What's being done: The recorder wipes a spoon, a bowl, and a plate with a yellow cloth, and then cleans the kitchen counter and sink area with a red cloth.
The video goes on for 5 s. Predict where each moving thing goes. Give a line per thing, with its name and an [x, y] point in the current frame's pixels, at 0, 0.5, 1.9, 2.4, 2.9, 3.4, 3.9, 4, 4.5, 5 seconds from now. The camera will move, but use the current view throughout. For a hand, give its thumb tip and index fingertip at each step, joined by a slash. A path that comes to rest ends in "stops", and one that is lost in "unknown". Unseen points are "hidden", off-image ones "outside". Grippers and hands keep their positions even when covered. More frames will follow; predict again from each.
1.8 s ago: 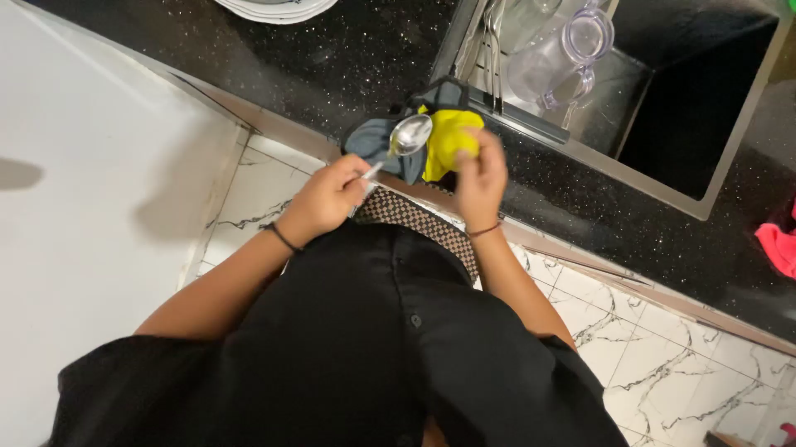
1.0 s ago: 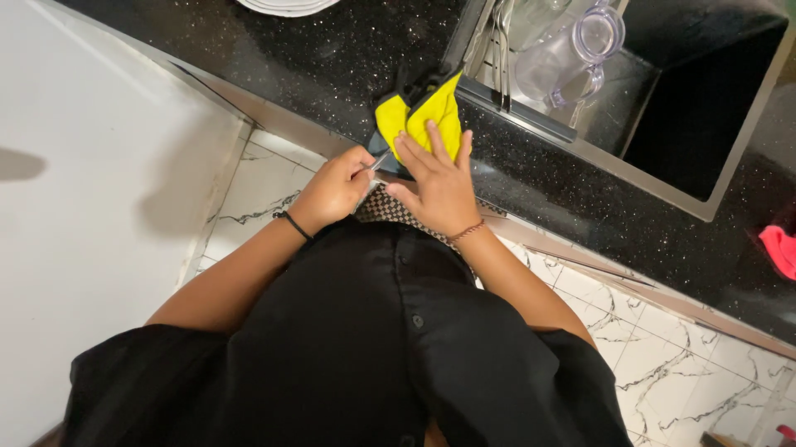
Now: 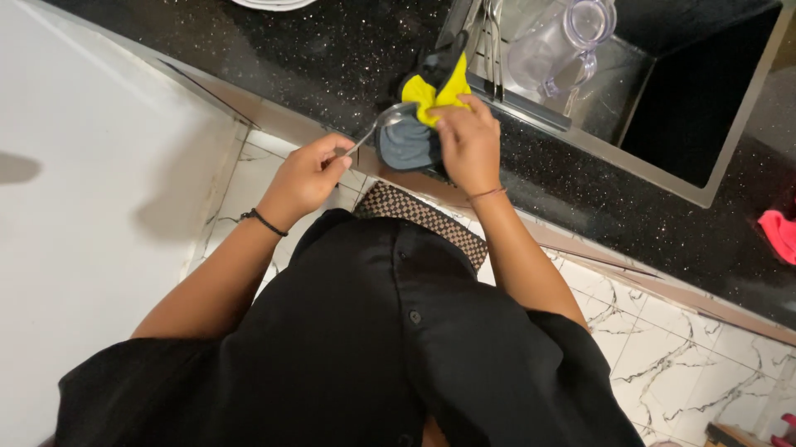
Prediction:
metal spoon: [368, 133] [371, 146] [370, 151] [366, 145] [377, 128] [410, 70] outside outside outside outside
yellow and gray cloth: [429, 106] [417, 110] [413, 118] [413, 111] [427, 105] [383, 127] [311, 58] [310, 48] [280, 19] [285, 65]
left hand: [347, 161]/[350, 153] [355, 166]/[360, 150] [352, 168]/[357, 152] [355, 158]/[370, 136] [357, 160]/[373, 138] [373, 124]/[371, 121] outside outside outside outside
right hand: [437, 127]/[431, 115] [390, 163]/[395, 117] [376, 176]/[385, 125] [387, 155]/[382, 116] [424, 112]/[427, 76] [398, 91]/[392, 93] [308, 44]/[323, 35] [309, 36]/[318, 20] [288, 6]/outside [292, 57]/[301, 47]

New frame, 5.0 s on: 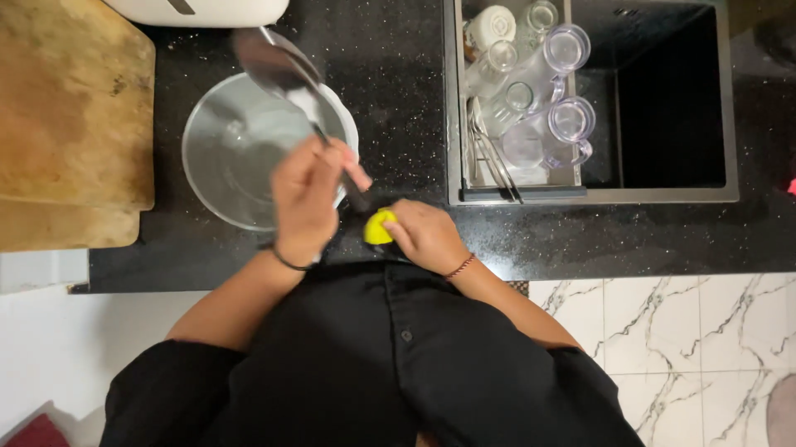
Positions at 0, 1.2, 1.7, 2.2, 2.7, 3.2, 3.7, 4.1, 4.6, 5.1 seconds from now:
metal spoon: [313, 124] [408, 177] [427, 179] [544, 165] [505, 149] [503, 143] hidden hidden hidden hidden
yellow and gray cloth: [381, 228] [440, 214] [432, 212] stops
gray bowl: [264, 151] [264, 151] [264, 151] [264, 151] [264, 151] [254, 160] [235, 151] [197, 142] [348, 185] [580, 238]
left hand: [342, 158]/[355, 172] [394, 209]/[403, 221] [438, 206]/[445, 192] [253, 224]/[249, 185] [195, 209]/[170, 184] [230, 186]/[209, 162] [215, 173]/[206, 136] [179, 167]/[150, 119] [272, 193]/[263, 142] [500, 226]/[489, 180]
right hand: [389, 225]/[393, 213] [455, 190]/[453, 172] [442, 218]/[448, 199] [550, 174]/[551, 161] [522, 158]/[515, 140] [518, 160]/[516, 147] [513, 154]/[522, 136] [471, 174]/[472, 154] [476, 203]/[446, 157] [639, 256]/[578, 228]

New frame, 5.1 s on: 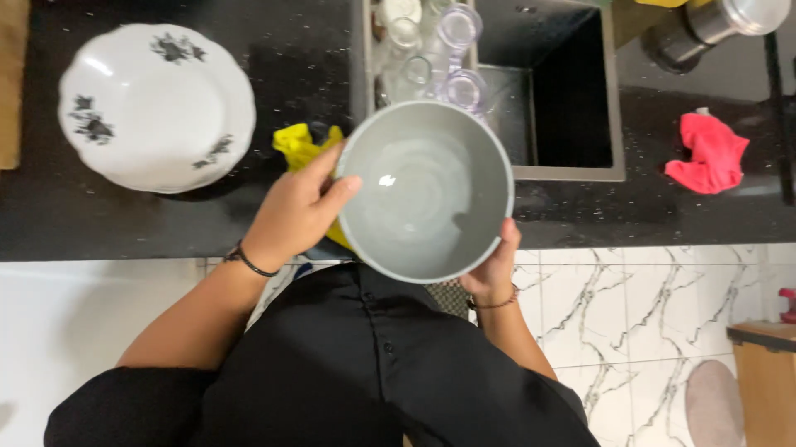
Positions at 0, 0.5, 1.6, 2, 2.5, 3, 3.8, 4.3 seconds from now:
yellow and gray cloth: [311, 161] [311, 161] [311, 161] [311, 161] [311, 161] [404, 99] [213, 191] [334, 245]
gray bowl: [425, 192] [657, 105] [694, 129] [385, 229] [107, 278] outside [178, 232] [351, 233]
left hand: [356, 183]/[350, 140] [405, 215]/[384, 175] [409, 227]/[388, 193] [321, 291]/[298, 209] [95, 316]/[126, 276] [33, 329]/[17, 277] [197, 247]/[158, 185] [326, 248]/[267, 187]
right hand: [506, 222]/[461, 200] [686, 154]/[693, 122] [741, 196]/[718, 132] [469, 199]/[430, 195] [261, 175]/[243, 152] [423, 75]/[408, 50] [225, 270]/[199, 226] [348, 261]/[317, 221]

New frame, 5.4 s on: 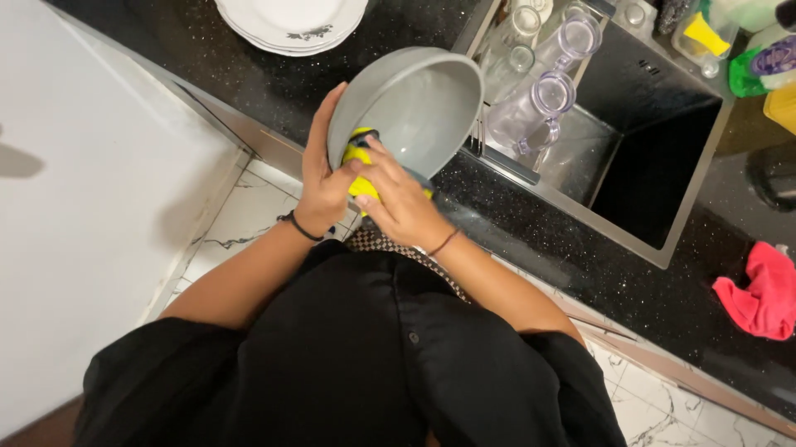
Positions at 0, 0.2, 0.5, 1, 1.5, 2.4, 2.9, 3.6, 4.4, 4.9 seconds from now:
yellow and gray cloth: [362, 168] [400, 132] [381, 143] [346, 128] [344, 96] [360, 144] [347, 168] [371, 119] [377, 139] [349, 128]
gray bowl: [405, 118] [396, 117] [381, 101] [346, 56] [305, 50] [367, 98] [385, 107] [358, 121] [367, 111] [354, 88]
left hand: [363, 159]/[337, 86] [356, 154]/[334, 79] [333, 127]/[325, 54] [289, 84]/outside [244, 50]/outside [323, 109]/[316, 44] [339, 136]/[321, 71] [311, 146]/[292, 83] [322, 148]/[303, 71] [304, 127]/[283, 48]
right hand: [360, 195]/[356, 165] [388, 168]/[384, 139] [345, 193]/[357, 141] [334, 143]/[319, 114] [320, 127]/[319, 75] [363, 178]/[352, 115] [364, 194]/[341, 152] [382, 145]/[362, 86] [372, 175]/[352, 132] [367, 155]/[335, 122]

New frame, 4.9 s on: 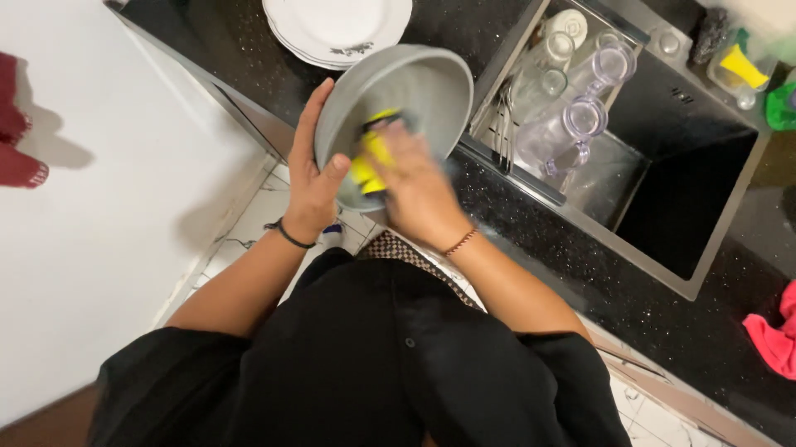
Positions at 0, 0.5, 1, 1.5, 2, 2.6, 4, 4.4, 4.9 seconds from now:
yellow and gray cloth: [376, 155] [294, 87] [224, 38] outside [293, 24] [296, 55] [429, 66] [466, 78] [543, 47]
gray bowl: [392, 124] [296, 21] outside outside outside outside [384, 48] [421, 101] [452, 98]
left hand: [346, 158]/[328, 84] [227, 40]/outside outside outside outside outside [346, 34]/[339, 59] [391, 89]/[384, 106] [399, 110]/[391, 140]
right hand: [393, 183]/[366, 151] [306, 127]/[288, 65] [245, 84]/[211, 3] [272, 30]/outside [307, 69]/outside [305, 92]/[289, 24] [444, 43]/[455, 21] [442, 71]/[455, 35] [505, 59]/[515, 19]

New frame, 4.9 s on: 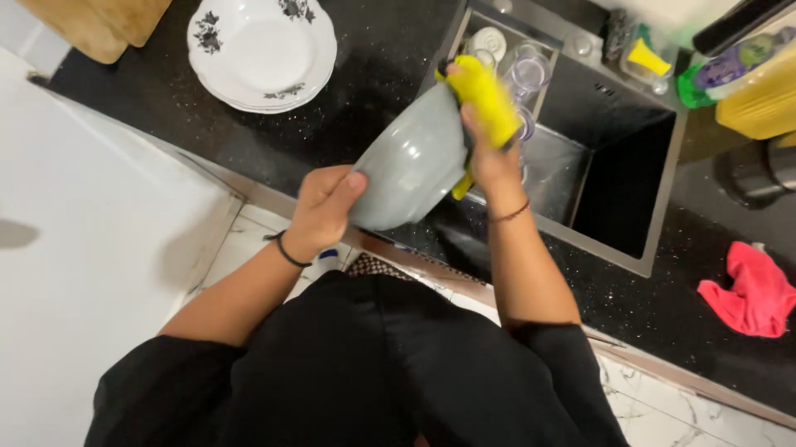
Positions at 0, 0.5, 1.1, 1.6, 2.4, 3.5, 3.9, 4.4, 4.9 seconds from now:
yellow and gray cloth: [483, 109] [412, 204] [421, 204] [416, 206] [461, 213] [283, 118] [244, 142] [220, 199] [244, 195]
gray bowl: [410, 159] [388, 111] [404, 116] [439, 222] [391, 128] [273, 171] [256, 185] [243, 125] [241, 138]
left hand: [362, 181]/[360, 206] [291, 112]/[336, 95] [321, 127]/[362, 119] [386, 198]/[397, 208] [299, 137]/[340, 115] [217, 161]/[235, 189] [218, 180]/[224, 198] [169, 135]/[206, 147] [148, 131]/[204, 125]
right hand: [449, 126]/[451, 87] [397, 207]/[397, 199] [410, 205]/[412, 187] [395, 215]/[394, 165] [432, 205]/[468, 160] [240, 131]/[256, 80] [214, 154]/[224, 103] [200, 213]/[159, 187] [220, 205]/[222, 160]

